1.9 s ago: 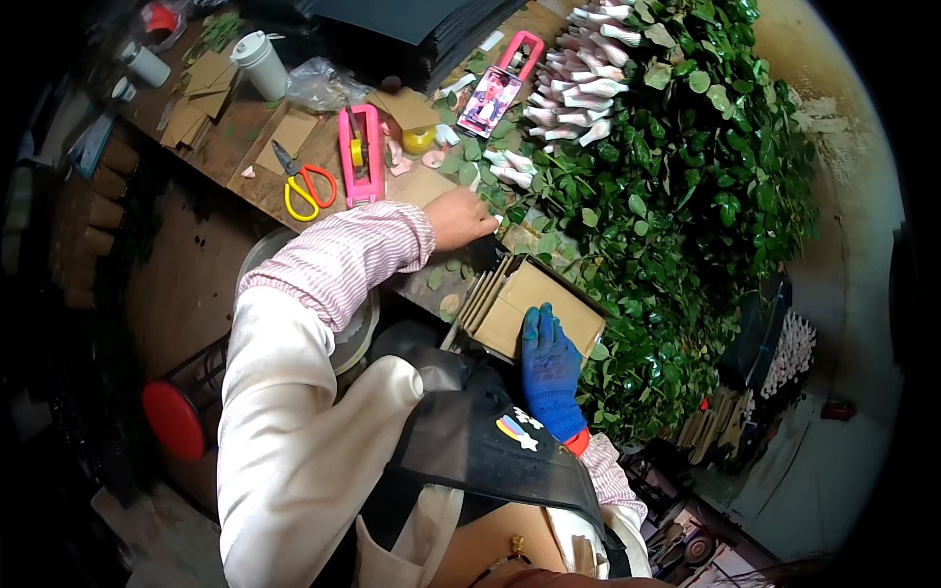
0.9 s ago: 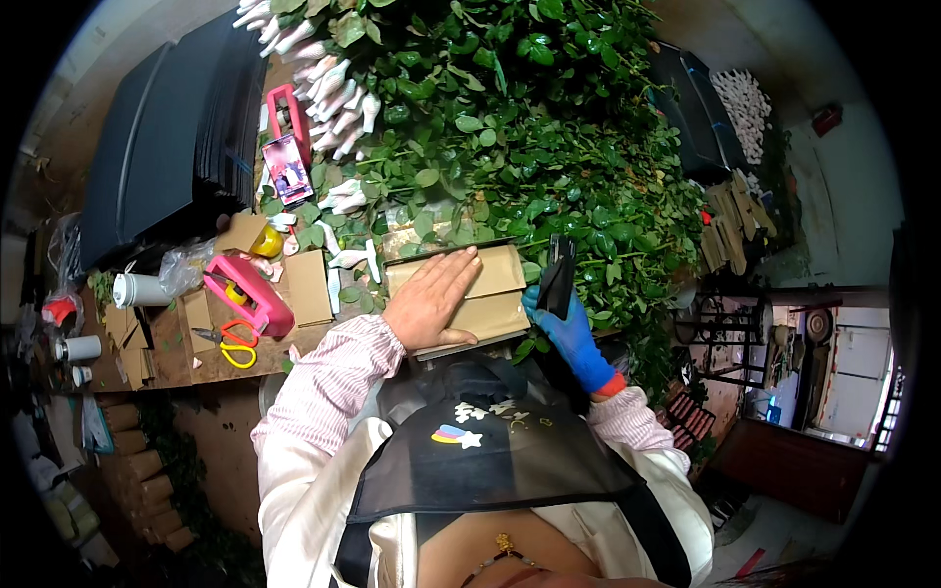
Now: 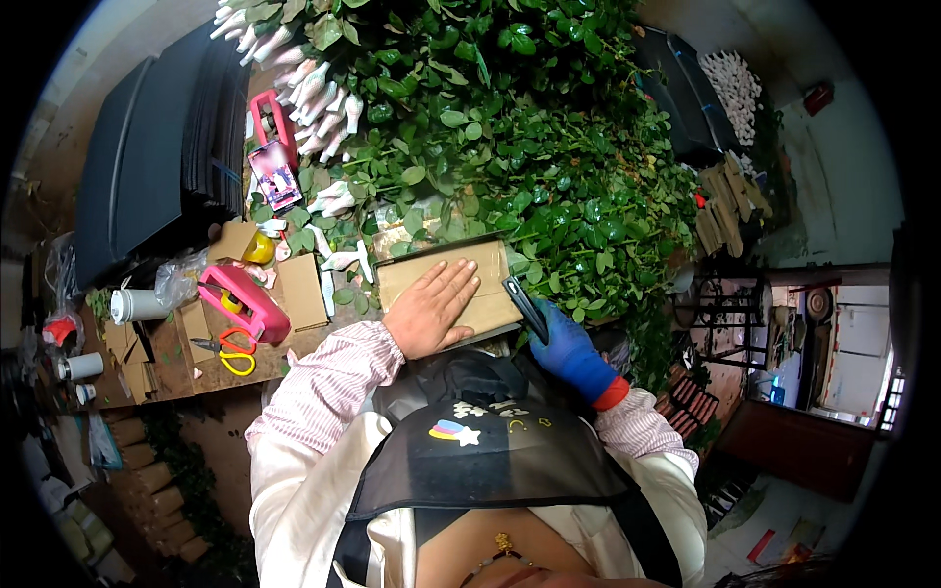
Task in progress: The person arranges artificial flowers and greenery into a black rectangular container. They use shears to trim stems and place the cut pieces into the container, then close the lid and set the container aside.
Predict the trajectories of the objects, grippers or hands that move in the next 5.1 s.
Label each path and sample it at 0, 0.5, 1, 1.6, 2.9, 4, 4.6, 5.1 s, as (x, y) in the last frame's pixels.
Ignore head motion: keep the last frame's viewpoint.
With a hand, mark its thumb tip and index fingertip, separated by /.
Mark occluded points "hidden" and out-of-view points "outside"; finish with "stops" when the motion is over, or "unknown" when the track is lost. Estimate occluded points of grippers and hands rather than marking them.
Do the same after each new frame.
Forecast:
black stapler: (525, 309) (339, 300) (349, 284) (349, 312) stops
left hand: (472, 329)/(477, 276) (383, 319)/(338, 287) (358, 293)/(342, 265) (228, 180)/(227, 177) (284, 334)/(286, 345) (258, 316)/(268, 321) (288, 330)/(301, 335) (413, 282)/(412, 274)
right hand: (533, 337)/(540, 301) (447, 319)/(430, 282) (462, 324)/(456, 284) (461, 323)/(452, 289) (463, 314)/(452, 286) (368, 367)/(342, 338) (355, 388)/(357, 380) (504, 385)/(484, 384)

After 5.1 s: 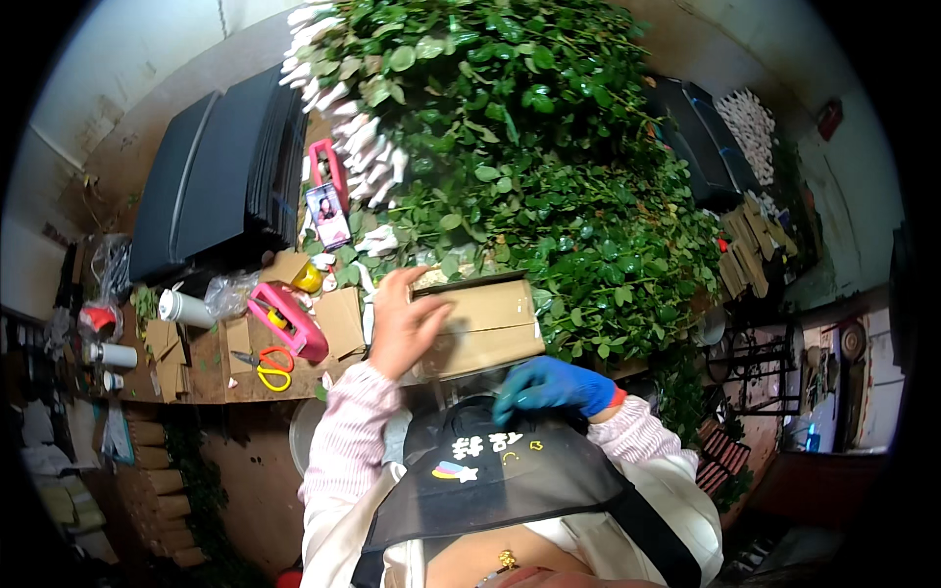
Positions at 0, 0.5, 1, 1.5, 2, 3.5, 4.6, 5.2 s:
cardboard-wrapped rose bouquet: (482, 323) (482, 323) (482, 323) (482, 323) (523, 326) outside outside (421, 567)
left hand: (444, 310)/(444, 303) (526, 280)/(534, 253) (525, 289)/(523, 258) (383, 355)/(382, 348) (455, 318)/(465, 293) outside unknown
right hand: (521, 403)/(503, 405) (546, 388)/(535, 390) (535, 383)/(541, 374) (418, 388)/(413, 367) (558, 322)/(563, 287) outside outside outside

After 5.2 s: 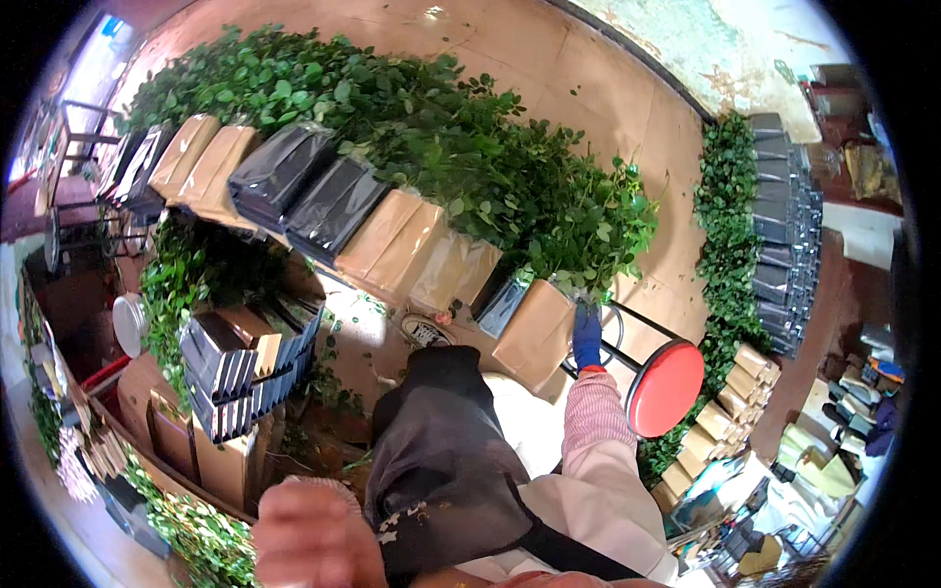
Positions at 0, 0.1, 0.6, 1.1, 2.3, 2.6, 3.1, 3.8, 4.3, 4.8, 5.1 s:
cardboard-wrapped rose bouquet: (540, 329) (535, 324) (513, 317) (512, 324) (497, 314) hidden hidden hidden hidden hidden hidden
yellow and orange handled scissors: (486, 587) (486, 587) (486, 587) (486, 587) (486, 587) (486, 587) (486, 587) (486, 587) (496, 565) outside outside
left hand: (355, 578)/(321, 583) (407, 453)/(396, 443) (468, 407)/(470, 396) (450, 414)/(457, 402) (401, 405)/(397, 394) outside unknown
right hand: (580, 307)/(584, 301) (577, 308)/(583, 302) (540, 311)/(555, 307) (541, 333)/(536, 331) (508, 336)/(506, 332) (399, 303)/(400, 293) (278, 535)/(272, 533) outside (331, 576)/(334, 572) outside outside

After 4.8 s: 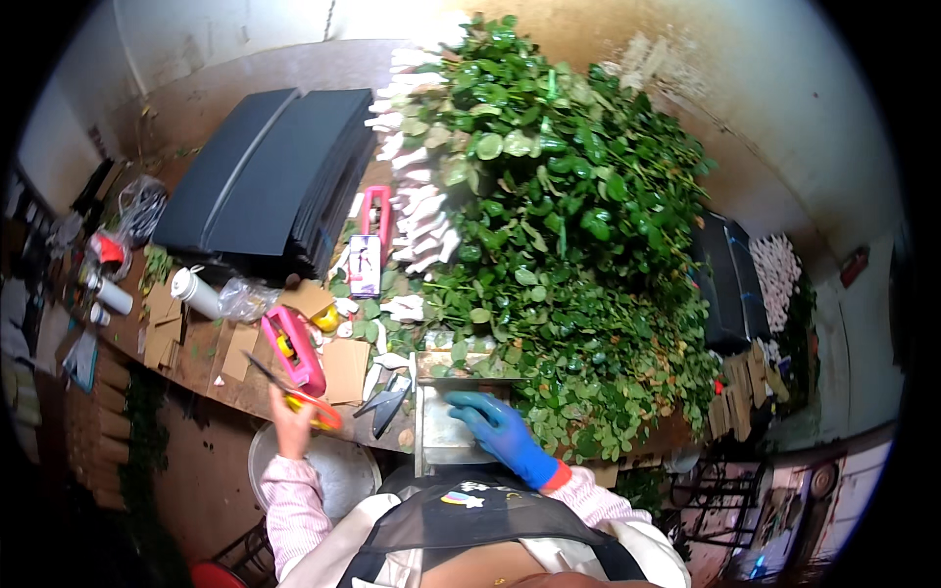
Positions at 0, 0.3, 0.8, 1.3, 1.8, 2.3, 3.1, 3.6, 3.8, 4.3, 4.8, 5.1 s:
yellow and orange handled scissors: (291, 395) (442, 398) (573, 253) (537, 144) (526, 227) (605, 218) (603, 179) (532, 255) (576, 242) (590, 241) (596, 210) (591, 215)
left hand: (310, 401)/(297, 387) (460, 419)/(451, 396) (468, 332)/(451, 332) (463, 344)/(454, 345) (464, 342)/(455, 342) (453, 343)/(444, 344) (458, 345)/(450, 346) stops
right hand: (462, 421)/(452, 398) (453, 437)/(440, 411) (584, 251)/(536, 254) (557, 136)/(518, 126) (541, 219)/(489, 231) (614, 204)/(578, 201) (602, 164)/(582, 150) (530, 261)/(537, 268) (564, 239)/(558, 253) (607, 226)/(560, 238) (596, 193)/(575, 195) (599, 195)/(568, 199)

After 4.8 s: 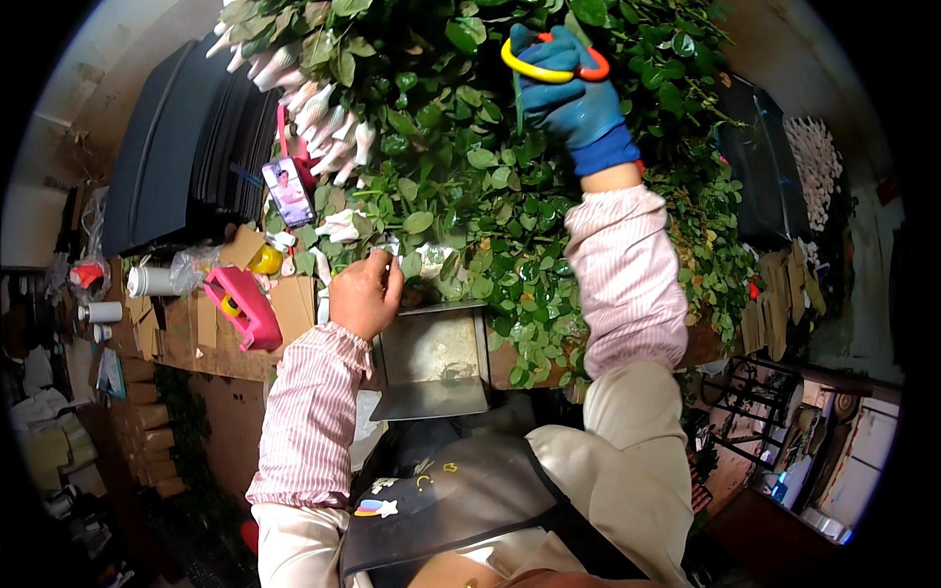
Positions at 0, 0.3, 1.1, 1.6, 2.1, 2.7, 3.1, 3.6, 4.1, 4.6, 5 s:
yellow and orange handled scissors: (551, 51) (543, 60) (495, 72) (528, 142) (518, 83) (510, 84) (493, 112) (540, 267) (542, 214) (516, 140) (510, 283)
right hand: (550, 30)/(510, 35) (557, 33)/(505, 43) (526, 50)/(486, 66) (556, 120)/(492, 143) (557, 69)/(487, 67) (543, 69)/(488, 65) (520, 97)/(481, 120) (528, 261)/(508, 272) (552, 194)/(499, 221) (525, 122)/(485, 133) (498, 290)/(491, 292)

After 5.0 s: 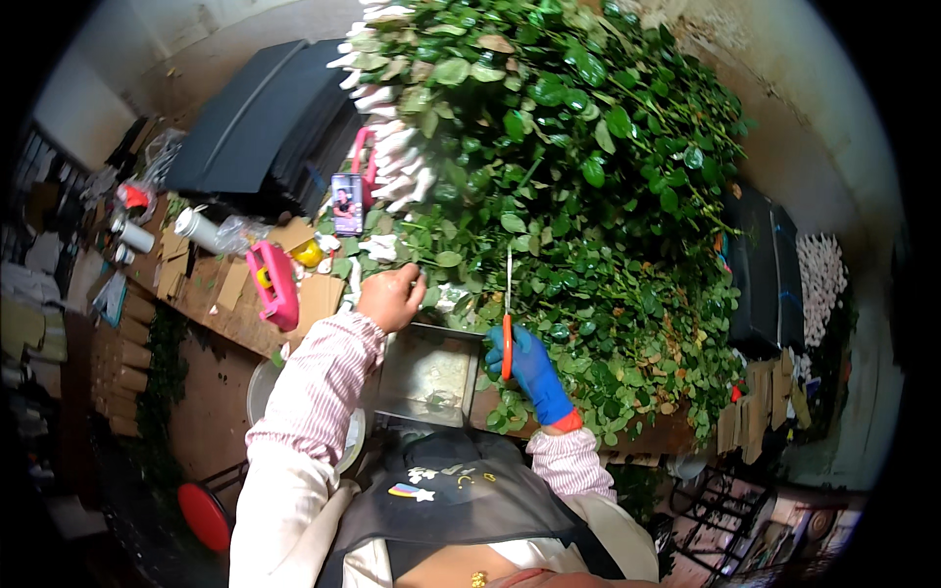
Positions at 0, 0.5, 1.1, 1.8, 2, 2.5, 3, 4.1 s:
yellow and orange handled scissors: (507, 323) (343, 372) (256, 312) stops
small bunch of brown cardboard pieces: (171, 279) (171, 279) (171, 279) (171, 279) (171, 280) (154, 284) (318, 302) (299, 278)
left hand: (423, 279)/(413, 280) (352, 352)/(374, 344) (274, 313)/(267, 315) (176, 294)/(191, 302) (170, 290)/(187, 301) (167, 301)/(168, 314) (317, 326)/(327, 318) (209, 181)/(205, 174)
right hand: (496, 332)/(490, 336) (370, 399)/(378, 360) (394, 391)/(399, 368) (407, 401)/(406, 381) (402, 405)/(404, 385) (398, 405)/(401, 382) (395, 397)/(397, 378) (393, 398)/(397, 378)

